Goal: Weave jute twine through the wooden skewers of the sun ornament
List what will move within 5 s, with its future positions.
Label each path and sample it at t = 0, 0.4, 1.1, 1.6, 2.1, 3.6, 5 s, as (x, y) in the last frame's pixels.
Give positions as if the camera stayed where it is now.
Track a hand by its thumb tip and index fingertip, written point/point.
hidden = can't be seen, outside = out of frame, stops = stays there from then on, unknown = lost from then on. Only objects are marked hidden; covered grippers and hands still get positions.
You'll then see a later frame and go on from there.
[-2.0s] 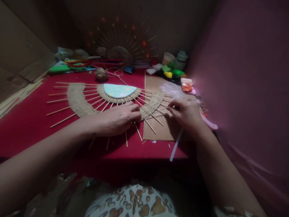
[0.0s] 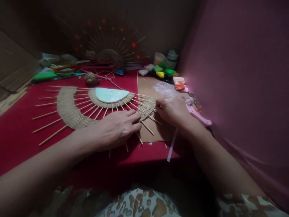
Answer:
left hand: (135, 129)/(134, 131) (133, 131)/(132, 134) (151, 120)/(147, 122) (150, 117)/(150, 120) (152, 119)/(149, 119) (143, 125)/(139, 128) (150, 111)/(149, 111)
right hand: (159, 106)/(158, 109) (162, 111)/(159, 113) (161, 110)/(158, 110) (162, 110)/(159, 110) (164, 107)/(162, 109) (162, 111)/(159, 113) (164, 109)/(160, 111)

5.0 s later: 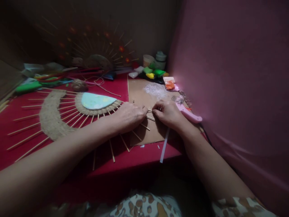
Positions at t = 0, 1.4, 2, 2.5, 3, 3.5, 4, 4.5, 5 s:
left hand: (140, 113)/(140, 113) (140, 112)/(140, 112) (139, 112)/(139, 112) (140, 112)/(141, 114) (136, 109)/(140, 107) (139, 110)/(140, 110) (139, 111)/(140, 111) (138, 113)/(141, 112) (144, 125)/(142, 125)
right hand: (155, 110)/(152, 112) (151, 106)/(149, 108) (149, 107)/(145, 106) (147, 103)/(140, 102) (148, 108)/(138, 103) (150, 106)/(142, 99) (145, 105)/(142, 105) (144, 105)/(140, 105) (142, 104)/(139, 105)

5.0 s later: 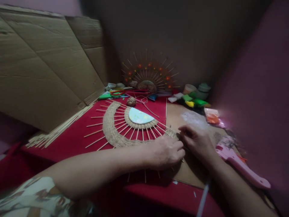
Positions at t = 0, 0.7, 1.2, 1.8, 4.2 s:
pink hot glue gun: (238, 163) (238, 163) (238, 163) (238, 163) (210, 148)
left hand: (181, 155)/(178, 154) outside outside outside (184, 130)/(185, 133)
right hand: (183, 132)/(179, 131) (184, 132)/(180, 130) (184, 132)/(181, 129) (182, 134)/(178, 129) (206, 151)/(195, 144)

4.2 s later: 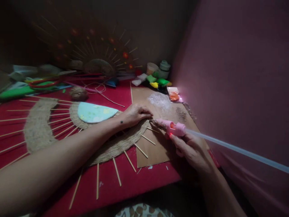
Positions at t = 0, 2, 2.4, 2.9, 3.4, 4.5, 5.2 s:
pink hot glue gun: (174, 129) hidden (187, 123) (194, 129) stops
left hand: (151, 116)/(153, 118) (152, 117)/(153, 118) (150, 117)/(151, 117) (152, 120)/(152, 121) (152, 123)/(152, 125) (148, 122)/(152, 125) (145, 129)/(144, 130)

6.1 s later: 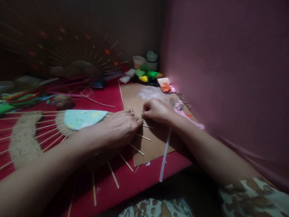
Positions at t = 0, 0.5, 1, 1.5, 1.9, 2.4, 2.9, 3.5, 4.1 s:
ball of jute twine: (63, 101) (63, 101) (63, 101) (63, 101) (63, 101) (63, 101) (63, 101) (55, 102) (47, 59)
left hand: (134, 128)/(138, 128) (134, 128)/(138, 128) (134, 127)/(138, 128) (136, 125)/(137, 125) (134, 116)/(135, 117) (137, 127)/(138, 127) (103, 102)/(105, 104) (71, 100)/(60, 91) (44, 45)/(55, 42)
right hand: (145, 114)/(144, 116) (145, 114)/(144, 116) (145, 115)/(144, 116) (147, 108)/(144, 112) (148, 108)/(143, 110) (148, 108)/(144, 109) (142, 105)/(145, 110) (142, 107)/(144, 110) (142, 108)/(144, 110)

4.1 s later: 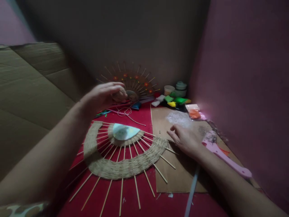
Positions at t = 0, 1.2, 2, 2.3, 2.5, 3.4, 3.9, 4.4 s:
ball of jute twine: (119, 95) (166, 128) (168, 130) (170, 131) (176, 129) (142, 116) stops
left hand: (121, 90)/(125, 86) (164, 135)/(165, 122) (163, 133)/(164, 136) (156, 121)/(153, 122) (142, 116)/(139, 117) (132, 125)/(130, 126) (162, 141)/(161, 144) (162, 140)/(162, 141)
right hand: (170, 130)/(171, 133) (171, 141)/(165, 117) (170, 127)/(169, 129) (173, 133)/(169, 125) (180, 133)/(171, 121) (164, 122)/(164, 120) (160, 146)/(166, 152) (172, 137)/(173, 142)

